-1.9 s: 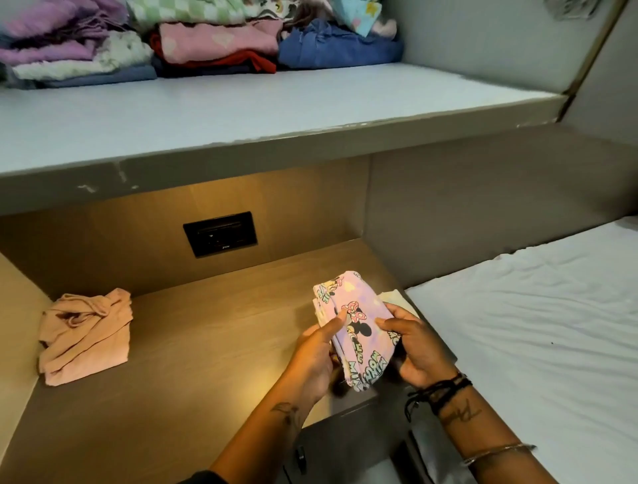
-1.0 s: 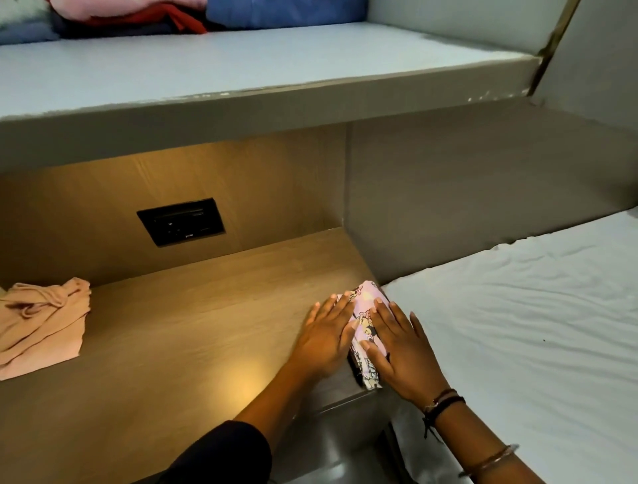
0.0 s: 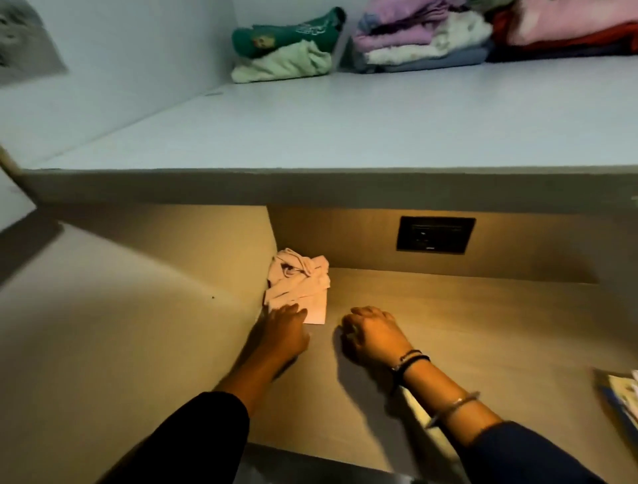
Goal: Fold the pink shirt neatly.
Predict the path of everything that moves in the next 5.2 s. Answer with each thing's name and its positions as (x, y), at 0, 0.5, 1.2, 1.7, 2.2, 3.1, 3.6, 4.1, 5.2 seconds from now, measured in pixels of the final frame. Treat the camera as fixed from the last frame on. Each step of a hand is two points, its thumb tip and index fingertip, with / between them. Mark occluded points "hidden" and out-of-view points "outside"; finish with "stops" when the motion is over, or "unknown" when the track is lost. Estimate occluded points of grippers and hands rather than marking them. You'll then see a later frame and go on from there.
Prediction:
pink baby shirt: (298, 285) (298, 290) (379, 377) (390, 399) (377, 392) (421, 407) (442, 431) (452, 444) (463, 280)
left hand: (308, 326)/(305, 307) (302, 332)/(303, 325) (391, 303)/(383, 301) (378, 299)/(368, 296) (394, 299)/(380, 291) (354, 289)/(344, 296) (451, 304)/(440, 335) (441, 347)/(469, 357) (457, 217)/(450, 231)
right hand: (347, 334)/(349, 330) (323, 285)/(324, 278) (397, 273)/(396, 285) (426, 415)/(429, 354) (377, 405)/(398, 387) (508, 353)/(523, 358) (455, 298)/(477, 328) (455, 334)/(459, 351) (537, 213)/(512, 216)

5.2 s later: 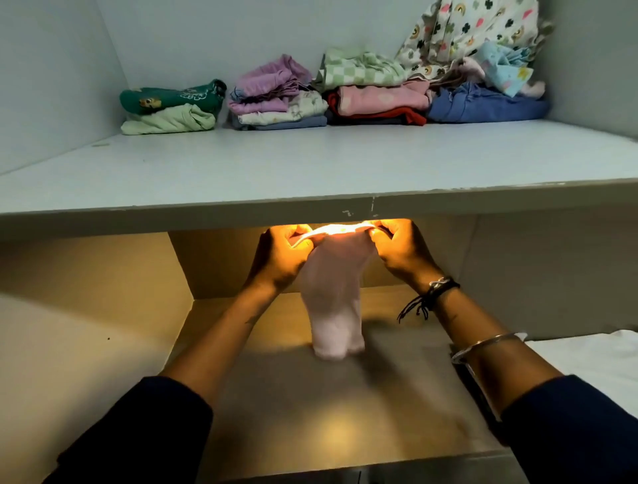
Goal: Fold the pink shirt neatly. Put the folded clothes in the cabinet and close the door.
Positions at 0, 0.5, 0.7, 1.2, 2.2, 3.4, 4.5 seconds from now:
pink cartoon-print shorts: (509, 376) (509, 376) (509, 376) (509, 376) (509, 376) (509, 376) (543, 439)
pink baby shirt: (335, 284) (344, 387) (345, 391) (344, 371) (344, 393) (358, 399) (510, 378)
stack of folded clothes: (477, 380) (477, 380) (477, 380) (477, 380) (477, 380) (477, 380) (475, 363)
left hand: (319, 236)/(315, 247) (328, 427)/(326, 429) (332, 429)/(324, 427) (316, 333)/(309, 310) (324, 385)/(321, 384) (349, 389)/(338, 399) (497, 369)/(467, 353)
right hand: (373, 228)/(359, 231) (375, 400)/(372, 407) (379, 401)/(376, 409) (367, 325)/(376, 307) (364, 378)/(367, 390) (354, 390)/(366, 387) (523, 369)/(514, 360)

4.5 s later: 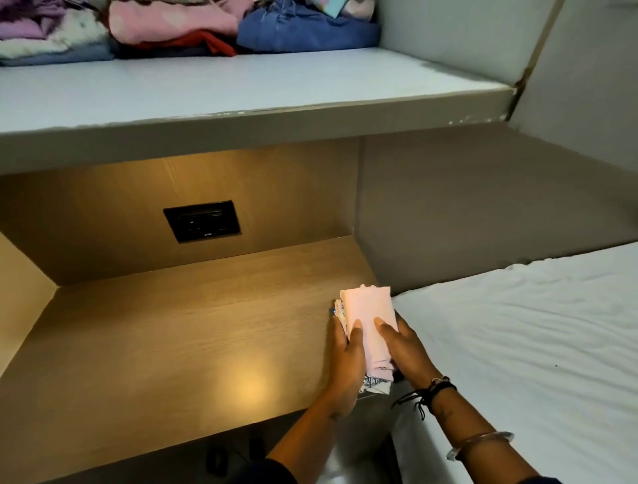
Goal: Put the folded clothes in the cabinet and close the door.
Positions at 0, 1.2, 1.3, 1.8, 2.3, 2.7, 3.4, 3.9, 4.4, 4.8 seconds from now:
pink cartoon-print shorts: (375, 383) (310, 47) (327, 46) outside (317, 0) (333, 8) hidden hidden hidden hidden
pink baby shirt: (370, 327) outside outside outside outside outside hidden hidden hidden hidden
stack of folded clothes: (341, 317) (316, 75) (335, 74) (286, 34) (301, 28) (309, 27) hidden hidden hidden hidden
left hand: (357, 320)/(338, 308) outside outside outside (245, 74)/(209, 75) (244, 71)/(208, 76) unknown
right hand: (378, 318)/(377, 309) outside outside (251, 25)/outside (299, 61)/outside (315, 59)/outside unknown

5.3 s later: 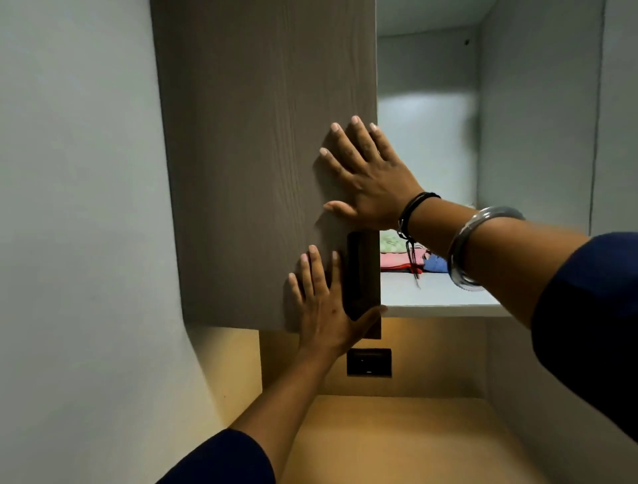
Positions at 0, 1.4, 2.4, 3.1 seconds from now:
wood-grain cabinet door: (620, 130) (620, 130) (613, 156) (492, 161)
right hand: (326, 201)/(326, 147) outside outside (399, 291)/(436, 243)

